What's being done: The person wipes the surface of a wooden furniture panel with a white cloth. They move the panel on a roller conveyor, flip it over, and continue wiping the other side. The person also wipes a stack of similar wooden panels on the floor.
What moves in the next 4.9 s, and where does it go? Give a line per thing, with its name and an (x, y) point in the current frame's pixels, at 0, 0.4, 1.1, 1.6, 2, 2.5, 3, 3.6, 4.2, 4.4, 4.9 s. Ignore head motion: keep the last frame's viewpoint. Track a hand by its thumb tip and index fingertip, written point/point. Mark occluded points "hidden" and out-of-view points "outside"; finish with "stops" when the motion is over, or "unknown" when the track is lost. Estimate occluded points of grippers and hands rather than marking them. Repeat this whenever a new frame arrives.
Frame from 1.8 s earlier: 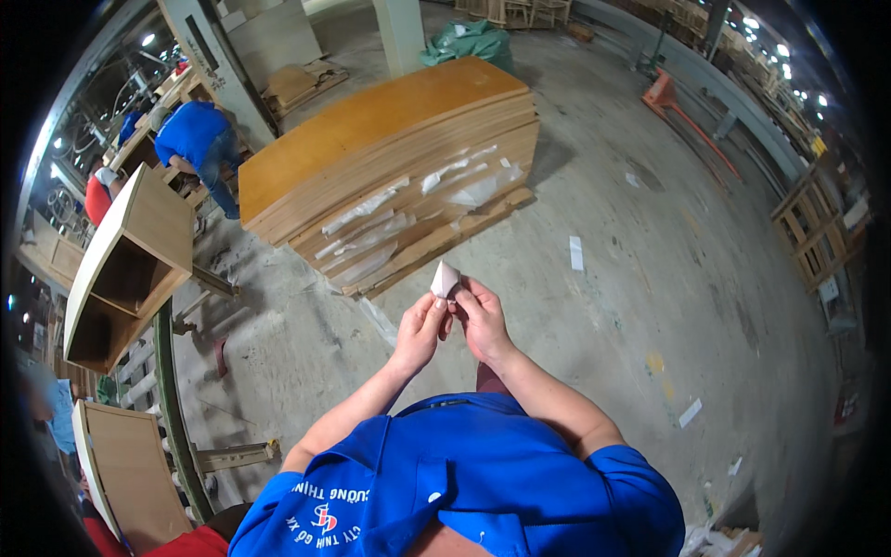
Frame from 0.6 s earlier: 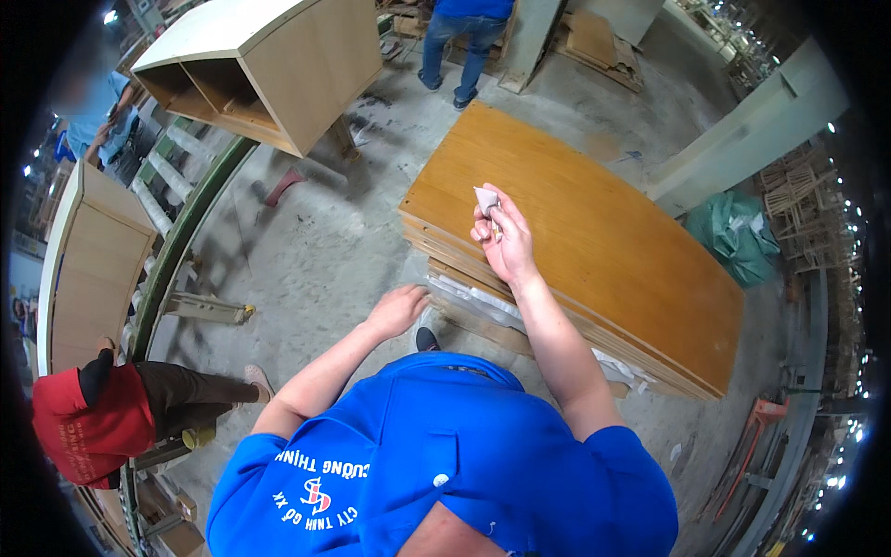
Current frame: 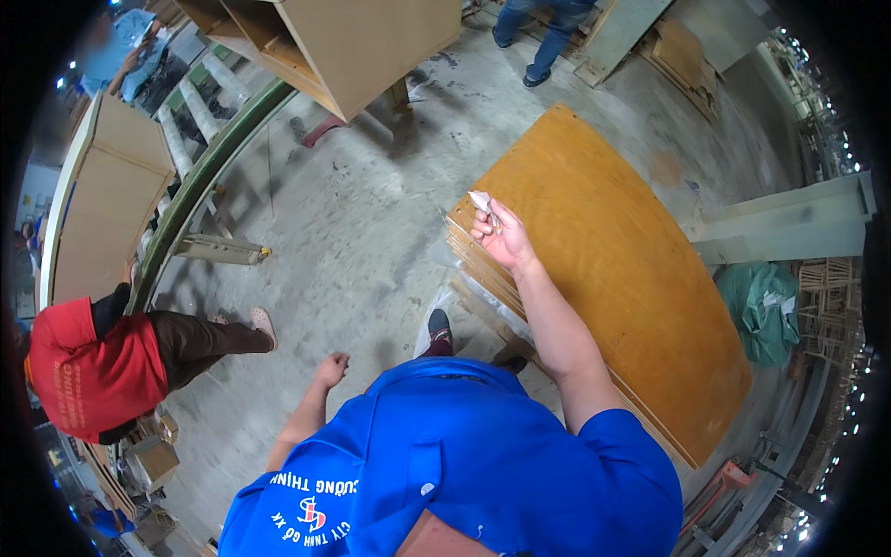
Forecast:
small white cone-shaped pouch: (480, 202) (552, 235) (548, 229) (543, 230) (543, 230) (550, 232) (550, 233) (525, 240) (257, 473) (248, 513) outside
left hand: (350, 350)/(352, 354) (467, 185)/(475, 178) (500, 145)/(514, 139) (497, 145)/(518, 152) (498, 139)/(518, 154) (515, 148)/(522, 158) (467, 101)/(465, 101) (433, 369)/(432, 360) (268, 470)/(264, 461) (250, 506)/(246, 500) (251, 554)/(256, 556)
right hand: (497, 199)/(480, 193) (562, 227)/(539, 216) (555, 221)/(531, 215) (557, 223)/(534, 215) (556, 224)/(535, 215) (563, 226)/(542, 217) (565, 223)/(541, 217) (528, 233)/(509, 224) (255, 475)/(250, 476) (236, 503)/(238, 507) (195, 486)/(200, 487)

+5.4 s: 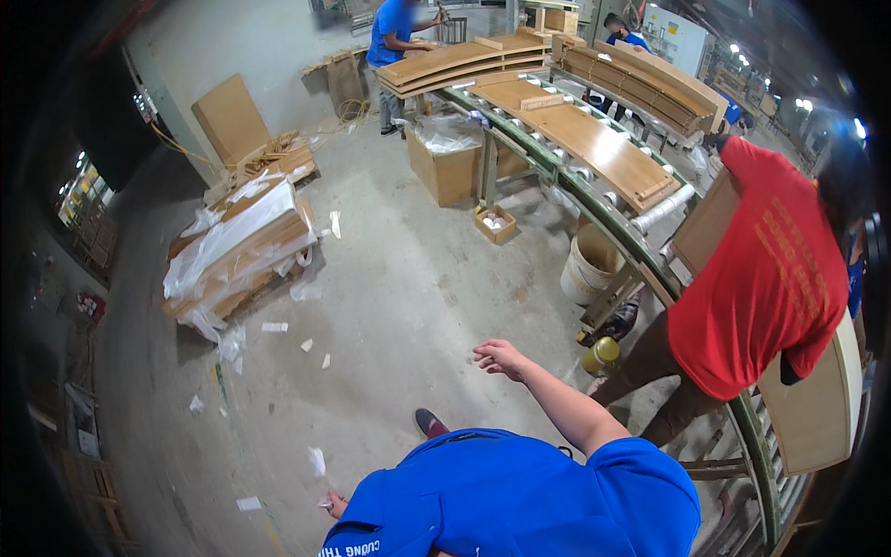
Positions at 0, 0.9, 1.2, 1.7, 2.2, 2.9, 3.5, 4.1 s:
small white cone-shaped pouch: (326, 503) (331, 250) (350, 223) (358, 209) (385, 206) (494, 365) (584, 545) outside
scraper knife with pale handle: hidden (527, 160) (529, 160) (534, 207) (538, 275) (472, 549) outside hidden
left hand: (322, 480)/(326, 485) (344, 245)/(341, 250) (363, 221)/(361, 225) (371, 208)/(368, 211) (396, 207)/(393, 209) (501, 382)/(488, 376) outside/(576, 552) outside
right hand: (479, 349)/(476, 351) (523, 170)/(530, 169) (526, 168)/(535, 162) (528, 168)/(530, 169) (540, 280)/(543, 284) outside/(468, 556) outside unknown

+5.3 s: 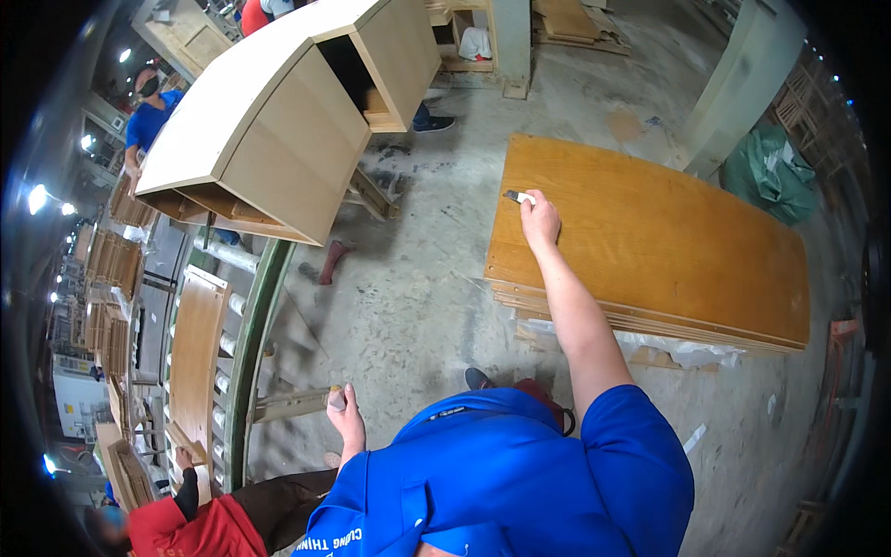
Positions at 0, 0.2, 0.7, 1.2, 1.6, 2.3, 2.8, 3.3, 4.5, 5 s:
small white cone-shaped pouch: (337, 400) (338, 393) (340, 388) (438, 302) (513, 289) (496, 350) (458, 398) (435, 420) (476, 353) (505, 252)
scraper knife with pale handle: (521, 196) (514, 196) (524, 186) (440, 273) (503, 273) (485, 366) (446, 434) (417, 440) (460, 383) (450, 470)
left hand: (348, 385)/(350, 401) (351, 378)/(352, 391) (355, 374)/(356, 389) (466, 290)/(469, 285) (534, 288)/(530, 290) (507, 374)/(510, 372) (448, 433)/(469, 432) (448, 442)/(456, 438) (480, 397)/(480, 383) (462, 462)/(462, 458)
right hand: (526, 198)/(528, 192) (519, 196)/(521, 192) (542, 192)/(536, 187) (464, 280)/(459, 282) (538, 291)/(534, 276) (508, 343)/(497, 339) (469, 407)/(448, 401) (452, 428)/(435, 423) (489, 360)/(472, 355) (513, 255)/(499, 245)

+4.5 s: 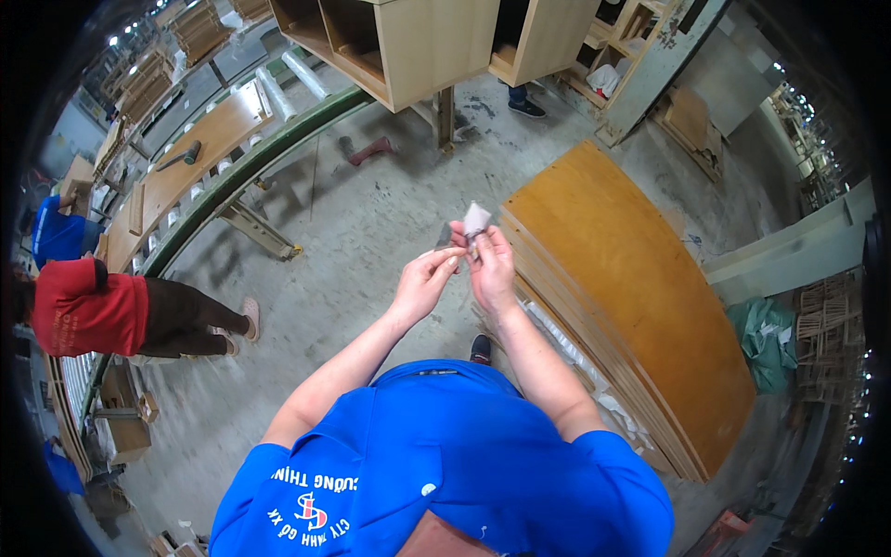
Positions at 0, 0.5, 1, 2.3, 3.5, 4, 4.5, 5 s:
small white cone-shaped pouch: (476, 220) (529, 200) (519, 202) (557, 172) (587, 148) (590, 146) (601, 151) (604, 155)
scraper knife with pale handle: (444, 240) (360, 346) (378, 412) (388, 381) (396, 368) (399, 355) stops
left hand: (452, 260)/(457, 253) (375, 345)/(376, 344) (391, 410)/(393, 408) (401, 383)/(403, 384) (409, 372)/(410, 372) (411, 361)/(411, 361) stops
right hand: (481, 231)/(471, 221) (535, 204)/(529, 193) (526, 203)/(521, 194) (561, 171)/(560, 165) (591, 147)/(590, 144) (594, 144)/(593, 144) (605, 147)/(603, 148) (608, 152)/(607, 153)

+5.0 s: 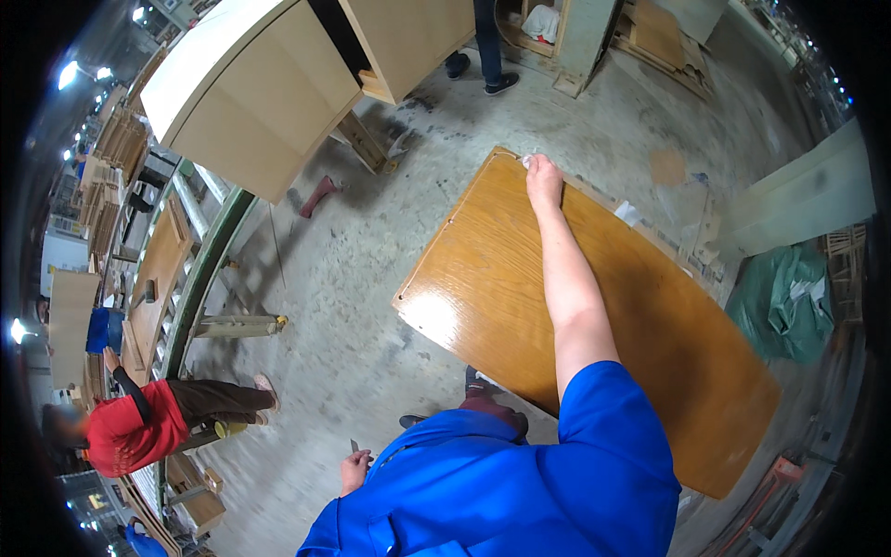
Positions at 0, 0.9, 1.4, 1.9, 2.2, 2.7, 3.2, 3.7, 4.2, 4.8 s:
small white cone-shaped pouch: (528, 162) (638, 231) (670, 242) (645, 249) (637, 223) (641, 233) (690, 278) (707, 292) (734, 322) (751, 345)
scraper knife with pale handle: (355, 448) (359, 430) (373, 446) (409, 507) (429, 537) (457, 534) (459, 515) (466, 514) (476, 520) (495, 516)
left hand: (368, 452)/(370, 449) (372, 434)/(375, 432) (381, 457)/(383, 452) (428, 525)/(430, 520) (442, 535)/(444, 531) (471, 534)/(470, 529) (472, 518)/(471, 512) (478, 518)/(478, 512) (490, 521)/(487, 517) (508, 519)/(505, 513)
right hand: (532, 156)/(532, 156) (644, 230)/(643, 227) (658, 240)/(656, 235) (655, 249)/(654, 243) (643, 225)/(641, 219) (646, 230)/(643, 228) (697, 278)/(694, 272) (712, 294)/(711, 288) (739, 323)/(737, 318) (756, 347)/(754, 345)

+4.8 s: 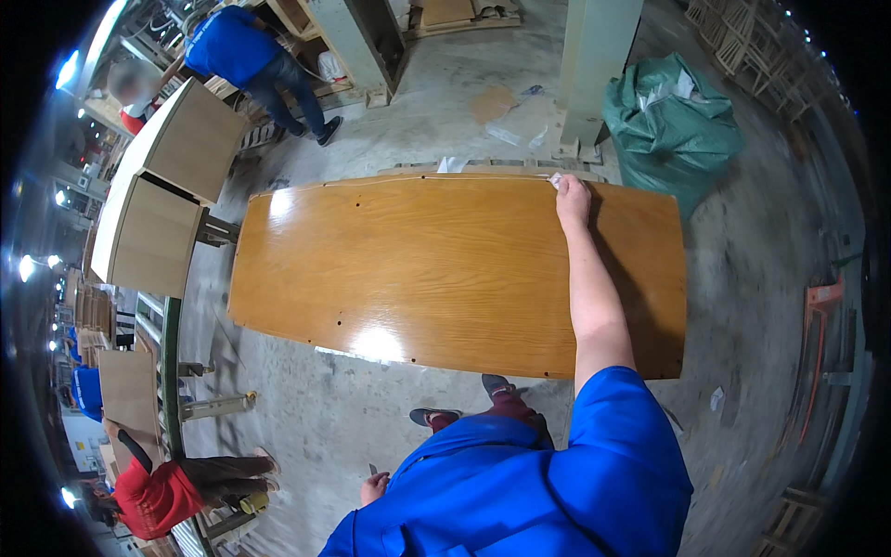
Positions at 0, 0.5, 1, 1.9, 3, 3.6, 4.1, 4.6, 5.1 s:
small white cone-shaped pouch: (555, 180) (597, 184) (661, 198) (676, 206) (686, 278) (690, 316) (685, 359) (656, 350) (400, 325)
scraper knife with pale handle: (373, 471) (378, 460) (378, 451) (383, 447) (378, 435) (378, 441) (376, 436) (368, 445) (359, 513)
left hand: (387, 472)/(389, 468) (394, 463)/(393, 461) (392, 457)/(394, 453) (395, 453)/(396, 450) (390, 442)/(393, 439) (389, 448)/(391, 445) (386, 444)/(388, 440) (379, 454)/(383, 448) (367, 511)/(372, 508)
right hand: (561, 177)/(562, 176) (603, 181)/(602, 183) (667, 196)/(666, 195) (684, 203)/(682, 202) (694, 277)/(692, 276) (698, 315)/(696, 312) (693, 359)/(692, 356) (663, 352)/(663, 342) (409, 326)/(397, 321)

